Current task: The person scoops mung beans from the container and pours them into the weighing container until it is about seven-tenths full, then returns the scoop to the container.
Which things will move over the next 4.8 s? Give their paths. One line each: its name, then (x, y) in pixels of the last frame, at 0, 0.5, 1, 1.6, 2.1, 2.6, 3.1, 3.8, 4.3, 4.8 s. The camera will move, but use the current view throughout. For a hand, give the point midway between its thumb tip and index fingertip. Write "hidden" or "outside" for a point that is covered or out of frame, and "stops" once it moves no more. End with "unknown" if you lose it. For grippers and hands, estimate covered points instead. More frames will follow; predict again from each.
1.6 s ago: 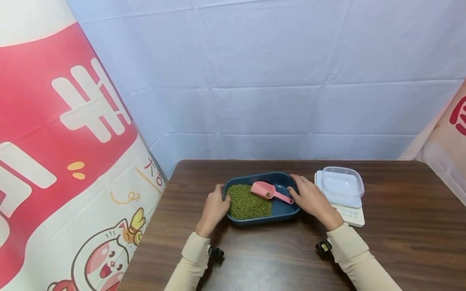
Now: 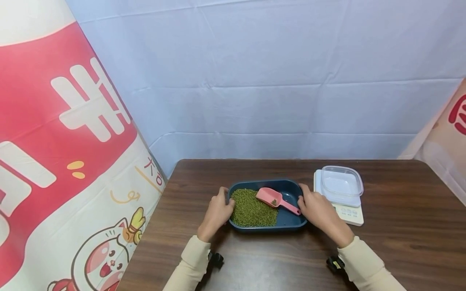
dark blue tray of mung beans: (267, 206) (273, 211) (280, 214) stops
pink plastic scoop: (273, 199) (273, 199) (273, 199) (273, 199) (273, 199) (282, 207) (282, 208) (283, 207) (294, 207) (306, 210)
left hand: (237, 193) (241, 197) (247, 198) stops
right hand: (305, 190) (312, 197) (319, 200) (330, 186) (315, 187) (300, 208) (303, 217) (304, 208) (312, 203) (319, 206)

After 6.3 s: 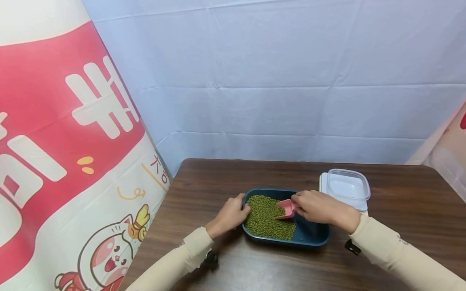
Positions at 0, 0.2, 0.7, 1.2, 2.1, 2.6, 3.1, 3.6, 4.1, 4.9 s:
pink plastic scoop: (288, 209) (284, 209) (278, 207) (270, 207) (268, 208) (268, 208) (268, 208) (269, 206) (270, 205) (283, 200)
right hand: (301, 209) (298, 208) (290, 209) (280, 210) (277, 211) (277, 211) (281, 210) (286, 208) (290, 208) (304, 203)

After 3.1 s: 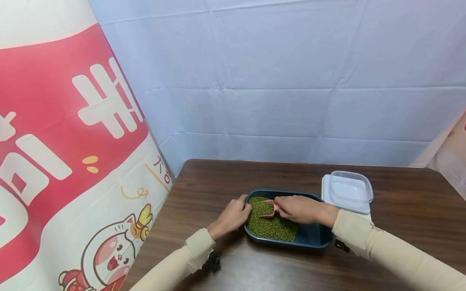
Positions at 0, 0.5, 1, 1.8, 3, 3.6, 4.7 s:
pink plastic scoop: (270, 209) (271, 207) (272, 206) (285, 201) (310, 190) (324, 186) (350, 180)
right hand: (283, 211) (288, 209) (292, 209) (306, 205) (332, 196) (345, 191) (373, 187)

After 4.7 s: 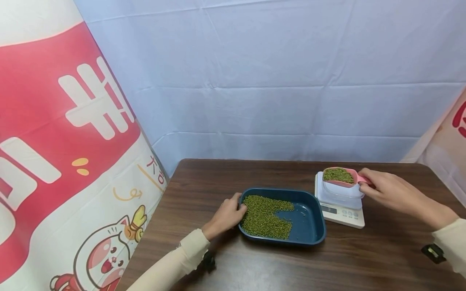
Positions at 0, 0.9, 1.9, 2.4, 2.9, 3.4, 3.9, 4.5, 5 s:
pink plastic scoop: (342, 177) (358, 178) (359, 182) (362, 181) (362, 182) (363, 181) (363, 180) (363, 179) (356, 178)
right hand: (365, 183) (381, 185) (380, 186) (381, 186) (380, 186) (386, 185) (386, 184) (386, 183) (375, 178)

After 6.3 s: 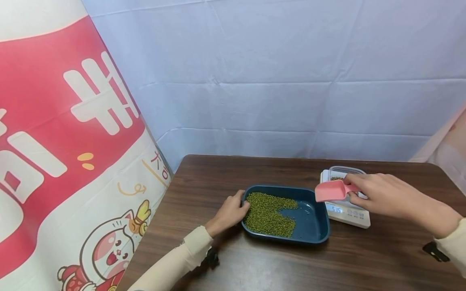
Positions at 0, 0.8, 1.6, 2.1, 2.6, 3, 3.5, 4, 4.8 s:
pink plastic scoop: (332, 191) (323, 207) (315, 214) (312, 217) (307, 219) (303, 219) (297, 218) (292, 218) (285, 218)
right hand: (353, 192) (341, 207) (330, 212) (326, 216) (322, 217) (318, 218) (311, 217) (308, 218) (299, 217)

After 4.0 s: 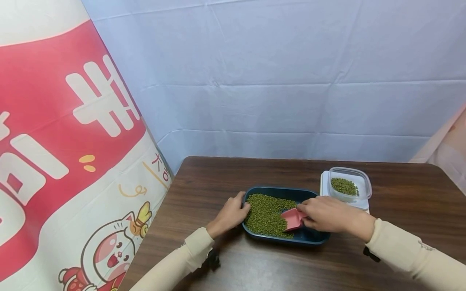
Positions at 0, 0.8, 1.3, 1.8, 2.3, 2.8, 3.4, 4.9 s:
pink plastic scoop: (293, 219) (285, 219) (280, 218) (277, 218) (274, 218) (268, 219) (265, 219) (263, 221)
right hand: (309, 219) (300, 218) (296, 218) (291, 219) (285, 218) (279, 219) stops

